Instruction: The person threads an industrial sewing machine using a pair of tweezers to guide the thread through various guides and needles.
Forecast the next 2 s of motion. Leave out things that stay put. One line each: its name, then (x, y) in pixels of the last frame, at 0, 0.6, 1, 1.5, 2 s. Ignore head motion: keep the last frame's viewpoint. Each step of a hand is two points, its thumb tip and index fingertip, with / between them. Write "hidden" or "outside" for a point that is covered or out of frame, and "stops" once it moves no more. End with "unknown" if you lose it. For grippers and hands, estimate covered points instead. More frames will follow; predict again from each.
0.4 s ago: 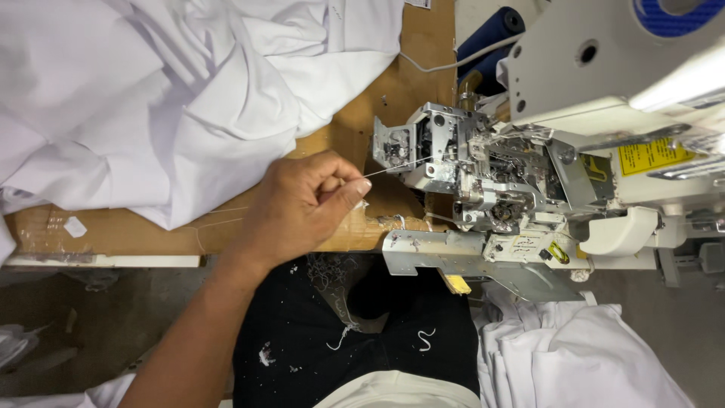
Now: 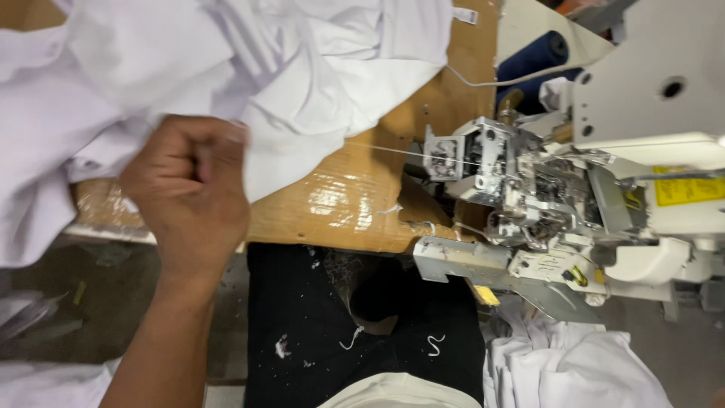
metal tweezers: hidden (504, 326) (609, 269) (610, 263) (603, 257)
white sewing thread: (362, 145) (422, 204) (422, 204) (434, 205) (433, 204)
left hand: (236, 123)/(239, 134) (472, 329)/(479, 296) (441, 235)/(410, 171) (413, 220)/(409, 228) (405, 216)/(404, 220)
right hand: (711, 347)/(692, 352) (537, 371)/(532, 331) (595, 254)/(589, 241) (592, 240)/(584, 235) (563, 228)/(567, 219)

